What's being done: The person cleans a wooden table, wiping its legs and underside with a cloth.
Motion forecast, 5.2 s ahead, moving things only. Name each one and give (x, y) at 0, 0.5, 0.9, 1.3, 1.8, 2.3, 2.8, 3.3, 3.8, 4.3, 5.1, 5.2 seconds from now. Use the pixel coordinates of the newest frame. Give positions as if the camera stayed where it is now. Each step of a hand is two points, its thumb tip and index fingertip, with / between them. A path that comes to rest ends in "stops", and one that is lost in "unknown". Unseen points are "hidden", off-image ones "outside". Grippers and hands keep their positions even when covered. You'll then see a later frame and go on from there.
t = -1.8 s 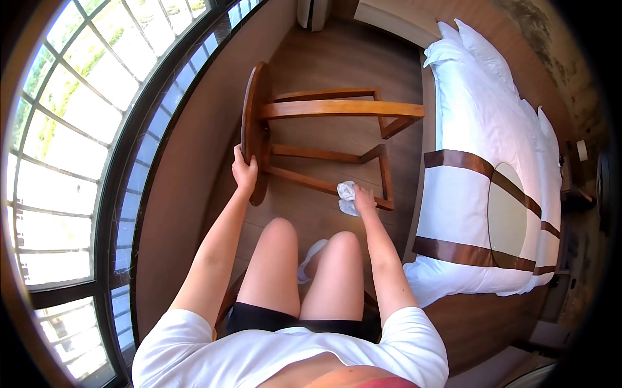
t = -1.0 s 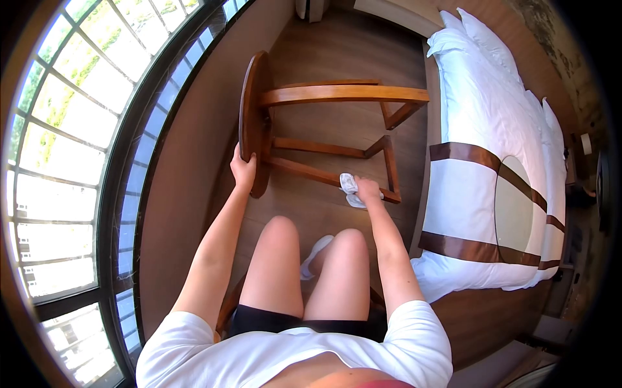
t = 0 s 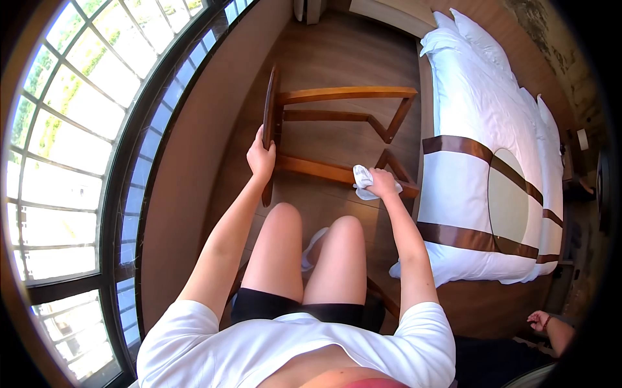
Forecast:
round wooden table: (328, 136) (330, 131) (330, 124) (330, 124) (331, 136) (328, 157) (330, 157) (330, 153) stops
white cloth: (365, 181) (335, 160) (311, 146) (311, 151) (310, 162) (307, 182) (310, 182) (316, 184) (342, 194) (334, 188) (321, 182) (314, 180)
left hand: (272, 142)/(262, 127) (280, 125)/(270, 112) (286, 115)/(275, 102) (282, 125)/(272, 109) (277, 133)/(268, 123) (270, 162)/(260, 150) (275, 157)/(269, 151) stops
right hand: (365, 186)/(370, 175) (331, 163)/(333, 152) (309, 150)/(309, 135) (308, 154)/(308, 141) (309, 158)/(307, 151) (306, 180)/(303, 175) (308, 183)/(306, 173) (290, 174)/(289, 167) (340, 199)/(341, 181) (331, 196)/(328, 176) (293, 180)/(293, 169) (297, 186)/(297, 170)

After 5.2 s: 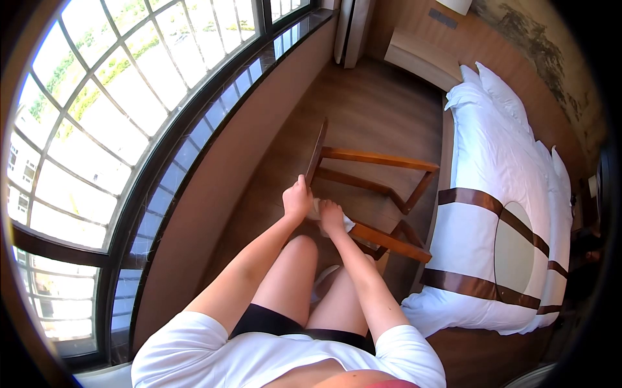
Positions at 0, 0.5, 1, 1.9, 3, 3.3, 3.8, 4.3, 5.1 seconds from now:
white cloth: (335, 216) (376, 238) (373, 238) (340, 220) (374, 236) (340, 220) (337, 218) (372, 235) (395, 247)
right hand: (320, 219)/(322, 205) (373, 244)/(377, 228) (366, 243)/(373, 233) (311, 212)/(317, 200) (373, 242)/(373, 224) (334, 217)/(334, 209) (321, 210)/(320, 203) (370, 244)/(372, 225) (392, 249)/(397, 236)

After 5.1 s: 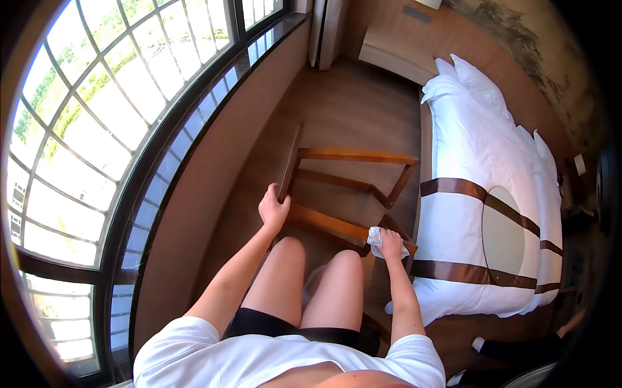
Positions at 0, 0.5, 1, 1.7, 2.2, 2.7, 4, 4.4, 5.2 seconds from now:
round wooden table: (337, 188) (335, 192) (324, 199) (323, 192) stops
white cloth: (380, 242) (380, 241) (383, 215) (393, 198) (397, 204) (387, 204) (399, 202) (399, 204) (398, 210)
left hand: (286, 196)/(276, 185) (279, 220)/(275, 206) (267, 201)/(263, 192) (267, 191)/(258, 184) unknown
right hand: (377, 243)/(382, 230) (377, 243)/(381, 232) (377, 216)/(383, 204) (395, 202)/(394, 190) (400, 202)/(403, 195) (386, 203)/(390, 192) (404, 202)/(406, 188) (404, 209)/(409, 196) (404, 215)/(412, 201)

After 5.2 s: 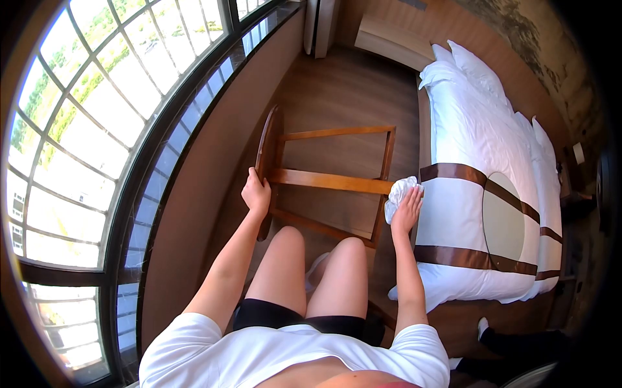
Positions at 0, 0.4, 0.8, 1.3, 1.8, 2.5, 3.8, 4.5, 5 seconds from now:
round wooden table: (323, 179) (321, 174) (320, 170) (320, 162) (319, 155) (319, 152) (332, 167) stops
white cloth: (399, 196) (398, 187) (398, 178) (367, 201) (346, 207) (343, 200) (343, 202) (313, 190) (387, 209)
left hand: (264, 178)/(255, 172) (264, 169)/(255, 161) (262, 185)/(251, 177) (264, 164)/(256, 155) (265, 175)/(259, 166) (265, 166)/(260, 157) (280, 160)/(274, 155) (282, 153)/(278, 151) (283, 153)/(277, 151)
right hand: (405, 200)/(414, 186) (407, 189)/(413, 175) (405, 182)/(407, 165) (374, 201)/(377, 192) (349, 212)/(351, 199) (350, 209)/(350, 200) (342, 213)/(349, 203) (310, 195)/(316, 182) (383, 217)/(392, 207)

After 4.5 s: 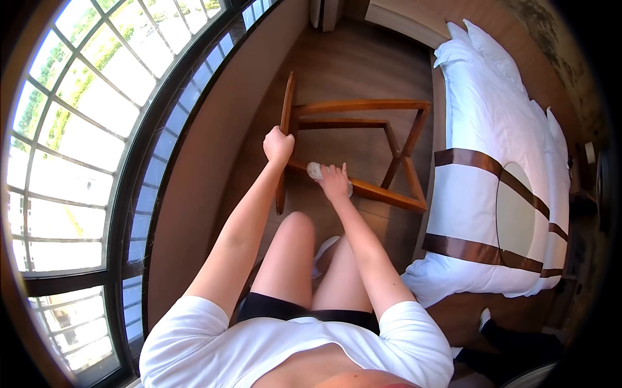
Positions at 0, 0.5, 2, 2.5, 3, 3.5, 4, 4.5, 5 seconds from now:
white cloth: (321, 175) (400, 197) (417, 210) (438, 184) (440, 185) (436, 168) (410, 159) (354, 194) (333, 212)
left hand: (286, 135)/(281, 133) (287, 136)/(281, 134) (282, 148)/(275, 147) (264, 161)/(257, 163) (260, 163)/(255, 161) (262, 173)/(255, 171) (278, 178)/(277, 180) (351, 163)/(353, 161) (333, 188)/(331, 183)
right hand: (317, 179)/(323, 165) (395, 205)/(405, 195) (414, 209)/(423, 211) (436, 184)/(443, 180) (438, 188)/(446, 182) (437, 168)/(446, 166) (410, 156)/(425, 156) (353, 185)/(365, 180) (329, 211)/(337, 202)

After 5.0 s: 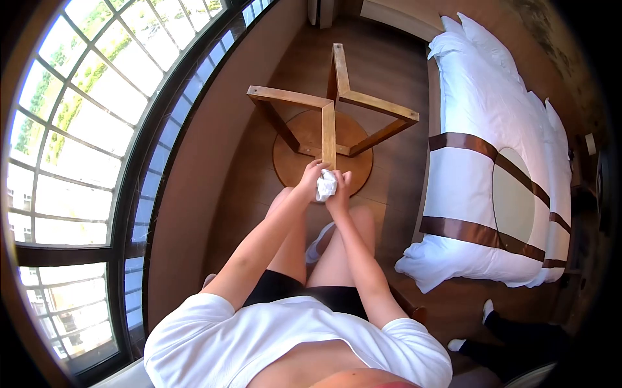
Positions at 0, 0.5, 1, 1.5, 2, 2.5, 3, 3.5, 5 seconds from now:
round wooden table: (326, 126) (322, 141) (319, 164) (316, 167) (317, 163) (317, 166) (314, 168) (314, 169) (318, 161)
white cloth: (326, 184) (323, 190) (328, 203) (313, 199) (327, 188) (321, 204) (340, 196) (344, 201) (324, 195)
left hand: (326, 163)/(325, 160) (318, 167)/(321, 170) (313, 192)/(318, 196) (302, 193)/(302, 185) (320, 195)/(324, 179) (311, 209)/(311, 197) (319, 203)/(315, 189) (321, 210)/(321, 197) (313, 194)/(314, 195)
right hand: (322, 184)/(329, 175) (311, 198)/(323, 181) (317, 210)/(326, 198) (304, 209)/(320, 188) (316, 187)/(327, 173) (316, 212)/(318, 197) (352, 190)/(349, 183) (344, 191)/(349, 183) (321, 199)/(326, 190)

